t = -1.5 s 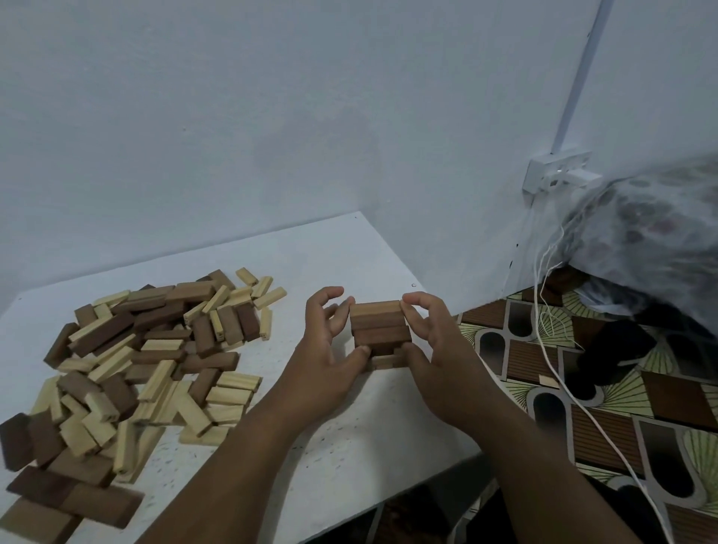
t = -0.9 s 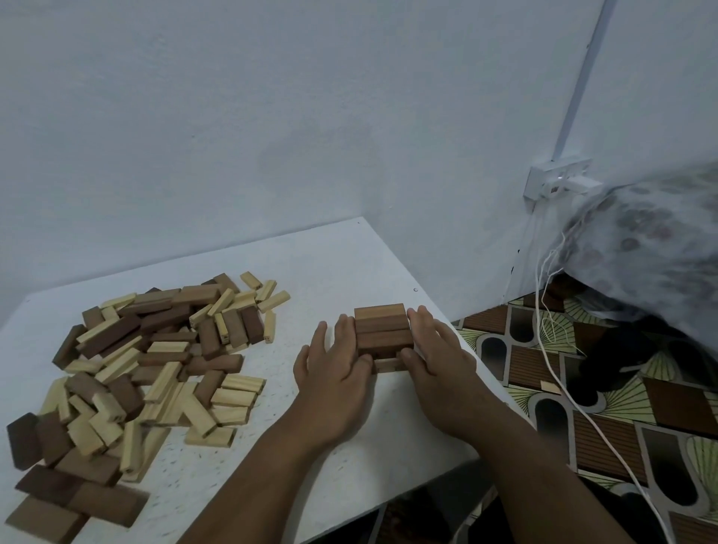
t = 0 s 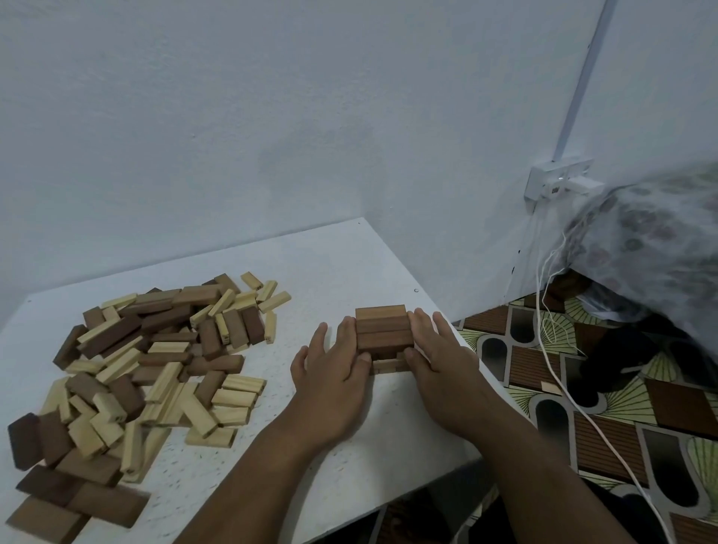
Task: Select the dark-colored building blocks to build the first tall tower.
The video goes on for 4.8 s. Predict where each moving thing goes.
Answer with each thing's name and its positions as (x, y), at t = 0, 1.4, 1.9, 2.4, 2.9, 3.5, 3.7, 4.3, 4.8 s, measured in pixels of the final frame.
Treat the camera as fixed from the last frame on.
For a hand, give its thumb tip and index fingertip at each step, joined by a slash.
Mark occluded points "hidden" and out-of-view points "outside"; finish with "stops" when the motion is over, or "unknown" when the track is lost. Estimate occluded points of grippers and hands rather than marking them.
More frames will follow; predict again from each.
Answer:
medium brown wooden block: (236, 329) hidden (103, 318) (71, 357) (230, 445) (250, 459) (252, 456) (253, 462) (250, 465)
warm brown wooden block: hidden hidden hidden (172, 277) (264, 447) (282, 451) (274, 455) (268, 458) (266, 461)
dark brown wooden block: (252, 324) (247, 324) (215, 283) (197, 275) (296, 439) (302, 422) (294, 442) (291, 450) (289, 450)
left hand: (360, 345)/(351, 307) (213, 302)/(217, 324) (50, 306)/(97, 322) (35, 335)/(57, 332) (222, 414)/(218, 402) (236, 463)/(253, 441) (247, 465)/(256, 444) (271, 499)/(250, 465) (269, 499)/(240, 462)
right hand: (410, 343)/(409, 304) (244, 350)/(266, 336) (224, 294)/(223, 286) (197, 280)/(203, 286) (264, 446)/(302, 458) (300, 434)/(307, 425) (287, 450)/(293, 435) (284, 493)/(272, 418) (282, 488)/(276, 424)

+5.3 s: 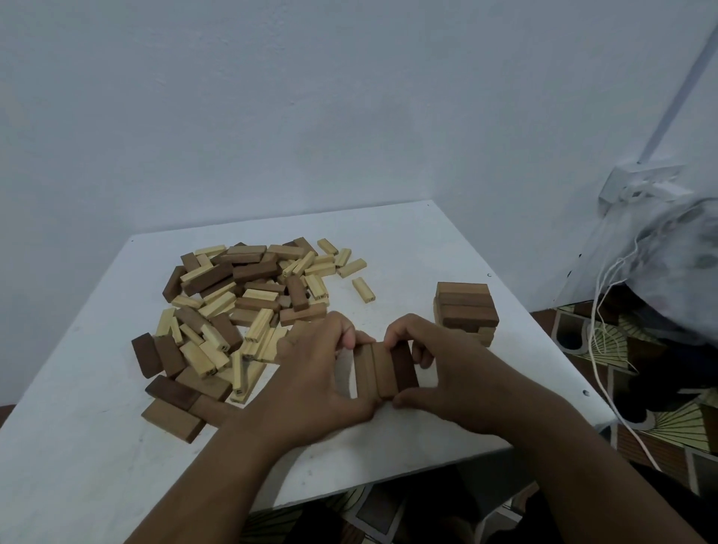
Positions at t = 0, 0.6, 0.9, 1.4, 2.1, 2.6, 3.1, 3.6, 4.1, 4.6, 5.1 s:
medium brown wooden block: (366, 372) (448, 288) stops
warm brown wooden block: (384, 370) (467, 287) stops
dark brown wooden block: (404, 367) (487, 285) (491, 288) (487, 292) hidden hidden hidden hidden (486, 294) stops
tan wooden block: hidden hidden hidden hidden hidden (284, 250) (253, 217) (202, 238) (239, 291) (339, 389) (357, 378)
dark reddish-brown wooden block: hidden hidden hidden hidden hidden (296, 243) (295, 251) (287, 243) (321, 295) (399, 398) (405, 396)
light brown wooden block: hidden hidden hidden hidden hidden hidden hidden hidden (338, 268) (420, 367) (431, 371)
left hand: (379, 400)/(352, 352) (470, 307)/(444, 263) (476, 308)/(452, 262) (474, 311)/(451, 265) (395, 295)/(396, 243) (270, 242)/(284, 228) (259, 218)/(259, 219) (211, 236)/(207, 240) (255, 290)/(233, 275) (354, 395)/(338, 393) (366, 384)/(353, 389)
right hand: (390, 399)/(385, 347) (475, 311)/(471, 268) (480, 316)/(475, 268) (476, 318)/(469, 267) (438, 271)/(435, 233) (311, 227)/(306, 213) (291, 235)/(293, 221) (287, 250)/(281, 244) (307, 279)/(309, 271) (388, 368)/(390, 353) (421, 363)/(413, 354)

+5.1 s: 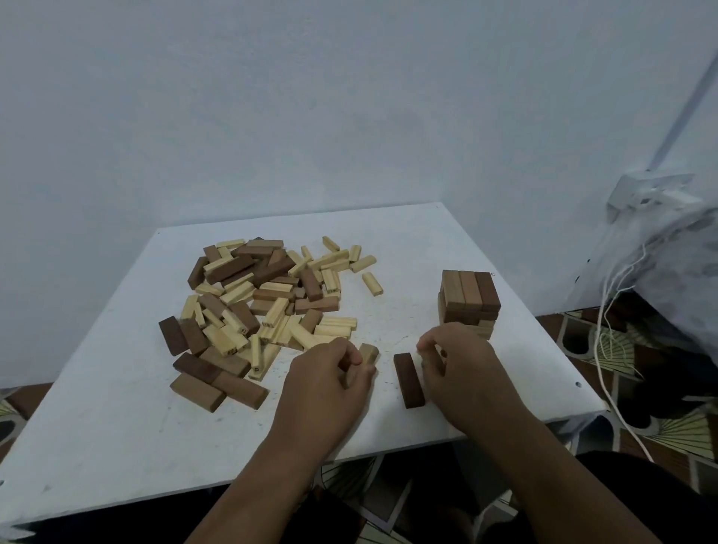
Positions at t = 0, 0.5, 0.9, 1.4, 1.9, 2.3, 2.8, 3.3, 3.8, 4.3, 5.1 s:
tan wooden block: (365, 360) (378, 376) (362, 381) (360, 383) (359, 393) (366, 401) (371, 402) (373, 402) (372, 400) (404, 322) (480, 287)
dark reddish-brown wooden block: (408, 380) (406, 381) (381, 381) (377, 379) (370, 380) (372, 383) (374, 383) (374, 384) (372, 382) (401, 306) (476, 274)
light brown wooden block: (433, 359) (421, 368) (397, 369) (393, 368) (385, 369) (373, 367) (372, 367) (371, 367) (370, 366) (398, 290) (472, 263)
left hand: (372, 366)/(360, 370) (366, 371)/(378, 360) (354, 390)/(364, 371) (352, 391)/(358, 369) (358, 408)/(346, 392) (362, 407)/(358, 391) (352, 417)/(354, 389) (354, 417)/(353, 391) (355, 415)/(344, 371) (379, 336)/(336, 301) (455, 287)/(430, 262)
right hand: (424, 351)/(417, 342) (419, 367)/(417, 361) (384, 402)/(388, 379) (381, 398)/(384, 378) (358, 424)/(366, 356) (377, 417)/(378, 359) (391, 415)/(387, 343) (389, 415)/(388, 348) (394, 412)/(392, 351) (427, 340)/(437, 289) (498, 297)/(518, 259)

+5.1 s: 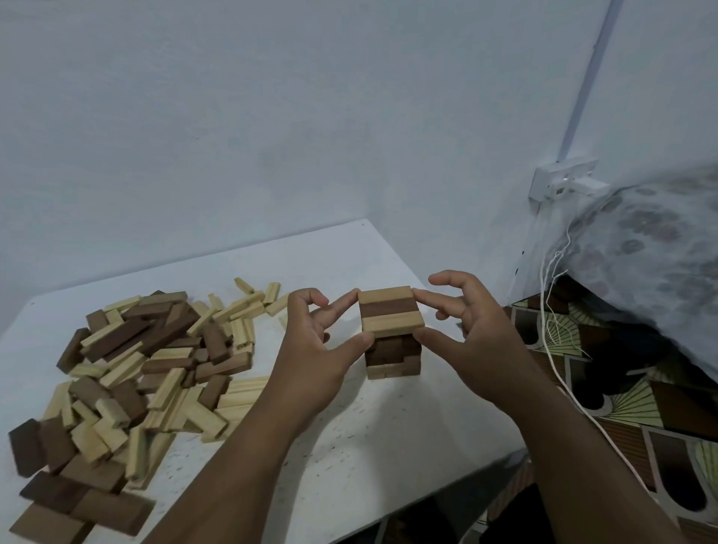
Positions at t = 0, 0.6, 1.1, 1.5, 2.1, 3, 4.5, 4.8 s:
dark brown wooden block: hidden hidden hidden hidden hidden (40, 334) (266, 461) (263, 462)
grayish tan wooden block: hidden hidden hidden hidden hidden (154, 297) (304, 453) (283, 468)
brown wooden block: hidden hidden hidden hidden hidden hidden (331, 433) (300, 451)
left hand: (366, 328)/(332, 304) (366, 331)/(334, 304) (368, 340)/(339, 306) (287, 358)/(263, 321) (149, 336)/(139, 320) (42, 337)/(24, 312) (260, 475)/(271, 455) (265, 482)/(270, 454)
right hand: (415, 331)/(430, 284) (412, 337)/(431, 284) (412, 341)/(432, 283) (341, 351)/(339, 306) (192, 339)/(202, 321) (171, 301)/(183, 290) (325, 436)/(318, 412) (301, 456)/(288, 429)

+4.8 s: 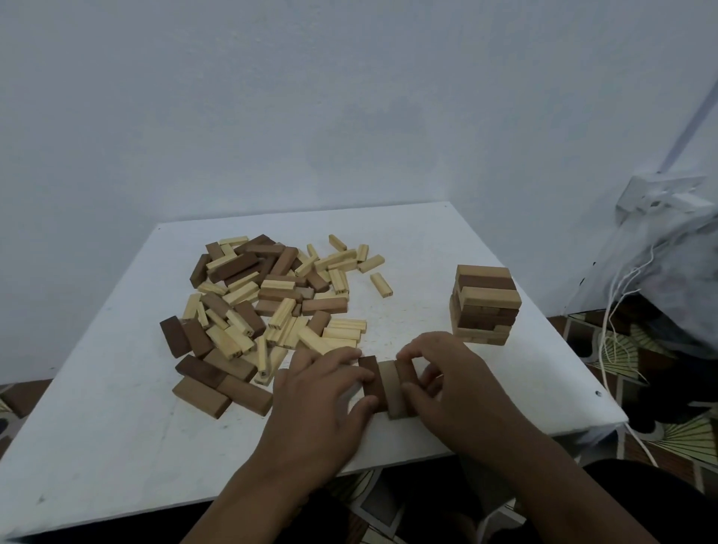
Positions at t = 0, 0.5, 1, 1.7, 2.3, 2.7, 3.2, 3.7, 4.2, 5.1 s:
dark brown wooden block: (372, 382) (370, 395) (369, 392) (463, 271) (474, 270) (472, 274) stops
grayish tan wooden block: (392, 389) (388, 394) (387, 389) (482, 272) (491, 273) stops
brown wooden block: (408, 379) (406, 389) (405, 386) (504, 272) (510, 273) stops
left hand: (375, 397)/(376, 379) (381, 426)/(366, 399) (389, 426)/(374, 374) (483, 298)/(464, 242) (495, 290)/(478, 235) (498, 293)/(480, 237) (503, 293)/(485, 232) (462, 281)/(452, 213) (252, 254)/(246, 237) (208, 237)/(202, 247)
right hand: (400, 387)/(396, 360) (393, 428)/(382, 358) (398, 424)/(387, 360) (496, 304)/(496, 240) (503, 296)/(504, 235) (500, 299)/(502, 241) (498, 302)/(500, 240) (472, 256)/(482, 214) (291, 238)/(299, 226) (253, 248)/(258, 237)

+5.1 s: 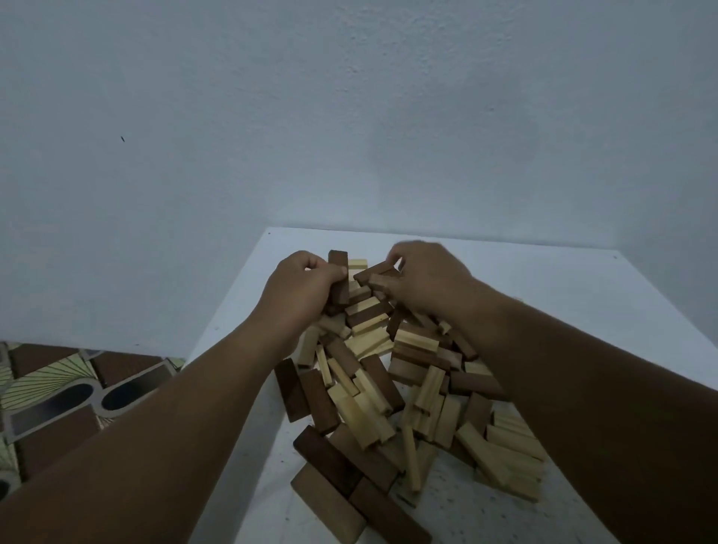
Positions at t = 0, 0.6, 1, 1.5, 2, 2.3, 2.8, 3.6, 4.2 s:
dark reddish-brown wooden block: (339, 275) (458, 406) outside outside outside outside outside outside outside
medium brown wooden block: (377, 271) (525, 398) outside outside outside outside outside outside outside
reddish-brown wooden block: hidden (578, 407) outside outside outside outside outside outside outside
left hand: (342, 266)/(333, 276) (467, 424)/(447, 386) outside outside outside outside outside outside outside
right hand: (383, 281)/(390, 268) (517, 411)/(544, 414) outside outside/(654, 502) outside outside outside outside outside

